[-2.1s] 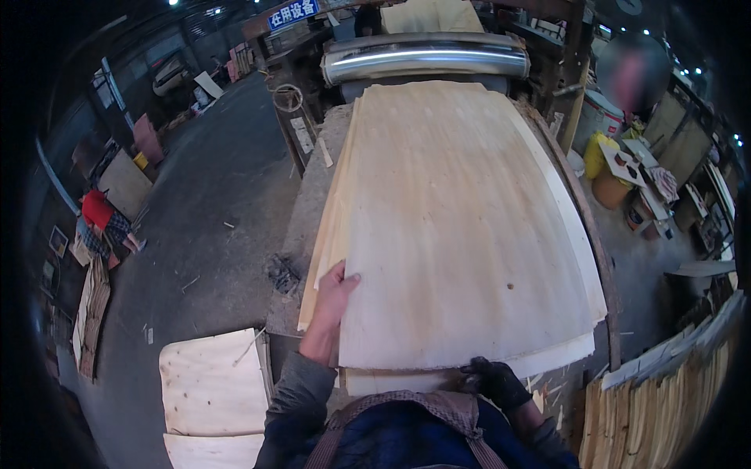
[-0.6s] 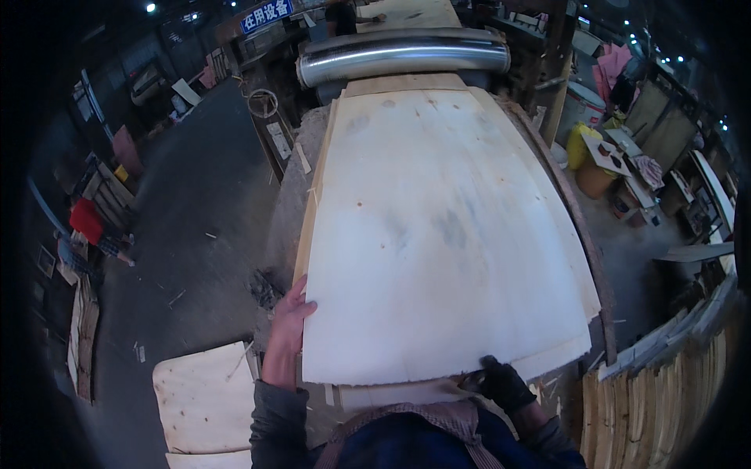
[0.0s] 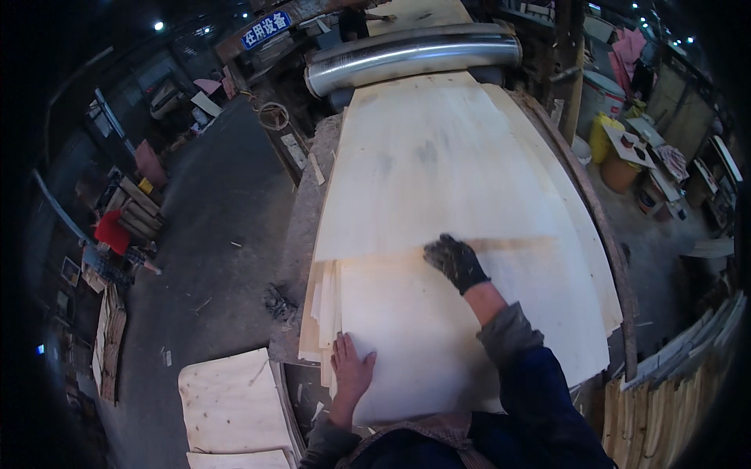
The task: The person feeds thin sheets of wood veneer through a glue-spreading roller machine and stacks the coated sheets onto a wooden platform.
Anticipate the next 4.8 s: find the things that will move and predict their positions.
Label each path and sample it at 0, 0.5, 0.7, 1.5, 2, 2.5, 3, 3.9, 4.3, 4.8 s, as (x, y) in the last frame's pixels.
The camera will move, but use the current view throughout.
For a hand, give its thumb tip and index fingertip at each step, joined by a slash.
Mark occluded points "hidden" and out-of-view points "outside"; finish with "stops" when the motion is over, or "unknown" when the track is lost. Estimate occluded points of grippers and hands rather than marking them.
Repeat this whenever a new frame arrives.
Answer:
pale veneer sheet with gray smudges: (428, 158) (371, 124) (371, 124) hidden hidden hidden hidden hidden hidden hidden
pale wood veneer sheet: (440, 328) (450, 258) (443, 264) (428, 164) (307, 161) (307, 161) hidden hidden hidden hidden
pale wood veneer sheet: hidden hidden hidden (443, 323) (456, 264) (431, 248) (439, 160) (382, 106) hidden hidden
pale wood veneer sheet: hidden hidden hidden hidden hidden hidden (442, 324) (437, 258) (421, 236) (426, 237)
left hand: (371, 354)/(344, 335) (365, 342)/(349, 321) (363, 341)/(356, 314) (372, 351)/(343, 332) (356, 342)/(351, 323) (332, 323)/(321, 293) (363, 353)/(340, 335) (347, 344)/(342, 314) (316, 315)/(312, 292) (299, 293)/(297, 267)
right hand: (453, 237)/(441, 239) (457, 376)/(440, 375) (481, 395)/(462, 399) (454, 249)/(446, 248) (461, 384)/(446, 380) (487, 392)/(477, 393) (455, 252)/(446, 249) (484, 401)/(474, 403) (476, 391)/(466, 395) (478, 376)/(468, 380)

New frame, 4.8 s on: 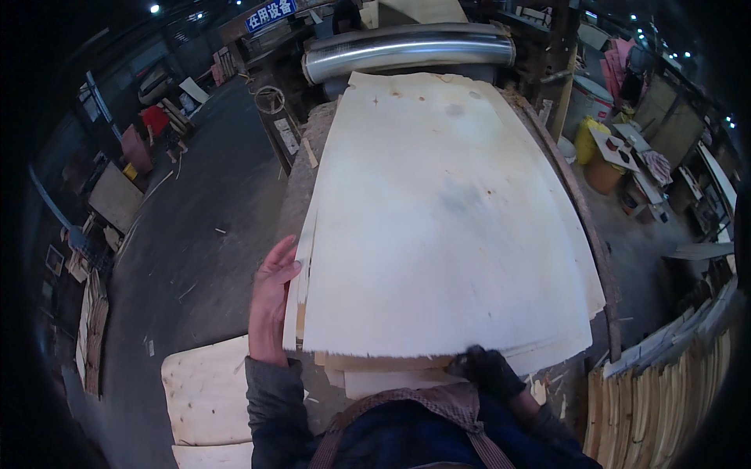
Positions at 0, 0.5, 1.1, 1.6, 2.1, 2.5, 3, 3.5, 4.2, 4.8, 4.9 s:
pale wood veneer sheet: (437, 199) (432, 123) (404, 90) hidden hidden hidden hidden hidden hidden hidden hidden
pale wood veneer sheet: hidden (434, 281) (433, 230) (438, 170) (383, 84) (383, 84) (383, 84) hidden hidden hidden hidden
pale wood veneer sheet: hidden hidden hidden (432, 348) (452, 245) (438, 237) (435, 200) (437, 127) (387, 88) hidden hidden
pale wood veneer sheet: hidden hidden hidden hidden hidden hidden (416, 372) (416, 372) (449, 229) (434, 153) (438, 144)
left hand: (299, 265)/(296, 239) (353, 319)/(327, 300) (329, 290)/(327, 261) (328, 314)/(310, 295) (358, 326)/(338, 306) (354, 320)/(347, 291) (326, 298)/(314, 278) (360, 334)/(343, 311) (358, 310)/(346, 276) (362, 331)/(334, 309) (364, 331)/(338, 308)
right hand: (471, 350)/(462, 355) (436, 216)/(424, 217) (475, 360)/(459, 368) (468, 302)/(457, 304) (439, 263)/(425, 259) (472, 366)/(453, 369) (468, 350)/(458, 340) (437, 224)/(428, 219) (495, 376)/(482, 381) (450, 248)/(442, 252) (449, 236)/(440, 235)

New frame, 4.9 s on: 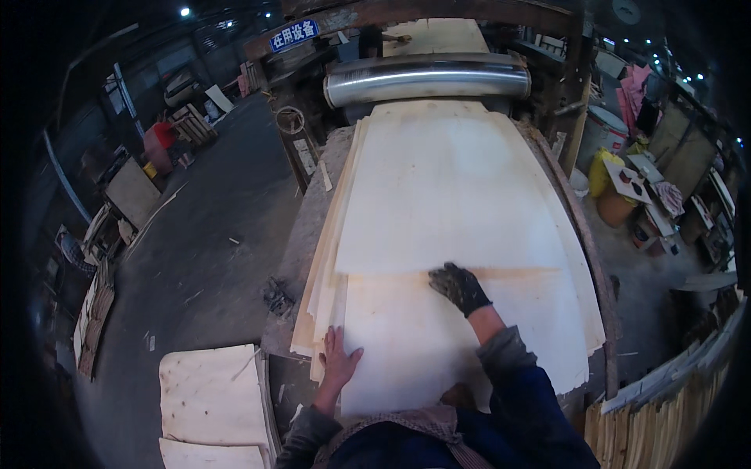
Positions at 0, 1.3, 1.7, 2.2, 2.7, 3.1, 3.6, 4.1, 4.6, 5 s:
pale veneer sheet with brown patch: (440, 334) (429, 223) (423, 168) (387, 134) (387, 134) hidden hidden hidden hidden hidden
pale veneer sheet with bark-marked corners: hidden (427, 377) (427, 377) (438, 276) (420, 275) (438, 201) (382, 161) (382, 161) hidden hidden
brown streaked veneer sheet: hidden hidden hidden hidden hidden (432, 359) (438, 291) (424, 270) (440, 215) (437, 177)
left hand: (361, 353)/(339, 330) (352, 349)/(330, 328) (357, 351)/(329, 327) (369, 347)/(355, 326) (345, 323)/(335, 292) (353, 343)/(332, 325) (344, 340)/(331, 322) (311, 304)/(308, 281) (339, 335)/(328, 322) (364, 360)/(338, 334)
right hand: (450, 268)/(442, 267) (462, 323)/(447, 326) (448, 255)/(434, 254) (468, 403)/(458, 404) (480, 401)/(473, 401) (450, 297)/(444, 298) (437, 345)/(423, 343) (473, 404)/(463, 404) (472, 319)/(465, 322) (455, 250)/(449, 251)

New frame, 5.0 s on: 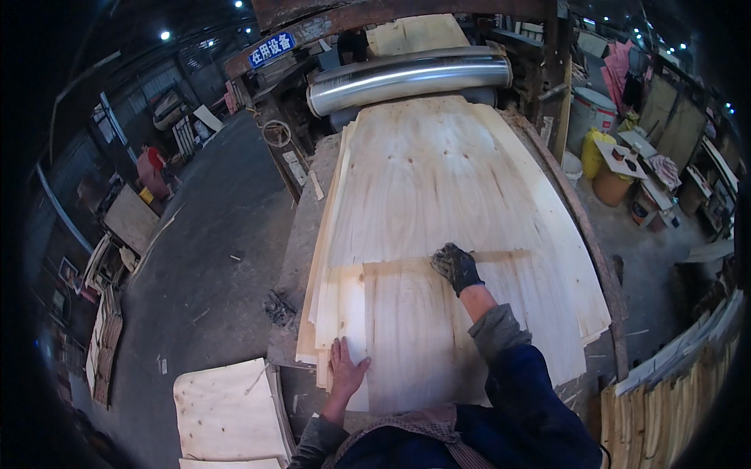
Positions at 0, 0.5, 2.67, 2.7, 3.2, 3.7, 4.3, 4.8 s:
brown streaked veneer sheet: (425, 174) (420, 142) hidden hidden hidden hidden hidden hidden
brown streaked veneer sheet: (440, 328) (460, 276) (429, 218) stops
long wooden pole: (589, 232) (589, 232) (589, 232) (589, 232) (522, 246) (540, 249) (533, 137) (473, 117)
left hand: (369, 362)/(341, 338) (365, 358)/(343, 335) (374, 321)/(359, 308) (376, 319)/(360, 306) (514, 302)/(513, 287) (587, 308)/(595, 317) (578, 213)/(577, 205) (389, 279)/(371, 260)
right hand: (451, 245)/(445, 246) (450, 292)/(437, 289) (617, 304)/(626, 293) (619, 302)/(628, 291) (568, 299)/(564, 298) (574, 393)/(587, 371) (563, 370)/(563, 343) (510, 258)/(505, 252)

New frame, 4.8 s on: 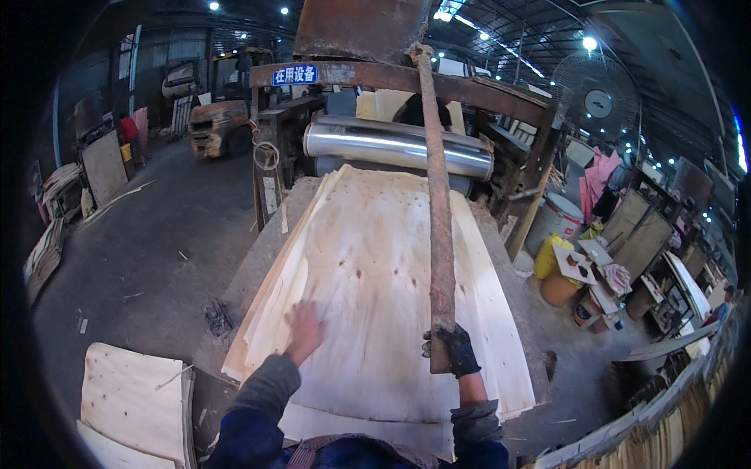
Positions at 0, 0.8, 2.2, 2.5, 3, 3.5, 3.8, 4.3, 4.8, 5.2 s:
long wooden pole: (439, 205) (435, 156) (433, 156) (432, 155) (443, 140) (436, 151) (439, 163) (483, 222) (517, 294) (513, 302)
left hand: (324, 325)/(312, 304) (308, 342)/(297, 326) (309, 343)/(298, 326) (294, 341)/(290, 324) (316, 335)/(303, 320) (297, 340)/(292, 323) (291, 337)/(289, 320) (308, 337)/(300, 321) (298, 332)/(292, 316) (300, 335)/(291, 319)
right hand: (440, 330)/(436, 325) (433, 229)/(428, 231) (429, 226)/(424, 228) (432, 227)/(427, 229) (440, 221)/(435, 223) (434, 226)/(428, 227) (438, 233)/(433, 233) (504, 342)/(495, 345) (537, 412)/(538, 405) (542, 408)/(544, 409)

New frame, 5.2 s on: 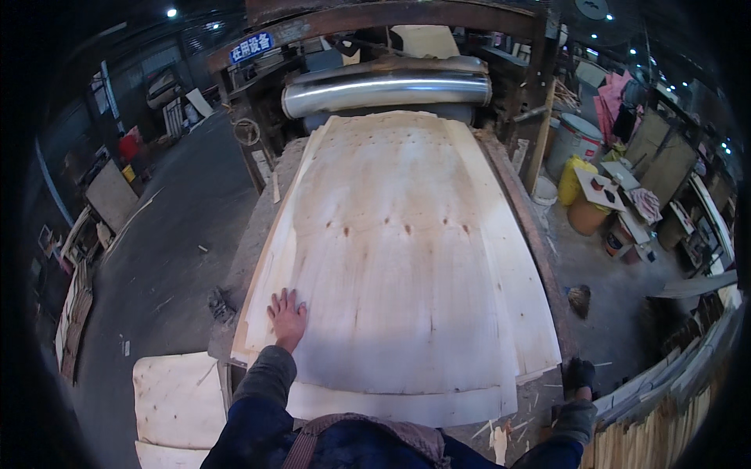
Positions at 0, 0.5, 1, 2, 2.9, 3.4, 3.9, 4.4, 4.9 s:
brown streaked veneer sheet: (393, 238) (383, 238) (390, 238) (379, 220) (354, 229) (340, 241) (326, 254) (333, 208) (229, 217)
wavy pale veneer sheet with small knots: (405, 407) (405, 407) (405, 407) (405, 407) (405, 407) (359, 383) (364, 378) (366, 331) (375, 293)
long wooden pole: (537, 240) (538, 255) stops
left hand: (302, 306)/(292, 292) (275, 303)/(271, 294) (269, 302)/(273, 289) (284, 337)/(279, 320) (271, 340)/(271, 327) (272, 359)/(277, 355) (279, 367)/(281, 362) (278, 368)/(279, 362) (274, 367)/(274, 357)
right hand: (573, 365)/(575, 366) (463, 359)/(449, 354) (394, 383)/(379, 396) (404, 343)/(400, 347) (401, 345)/(394, 351) (407, 349)/(402, 351) (402, 341)/(398, 341) (397, 276)/(383, 273) (375, 408)/(364, 405)

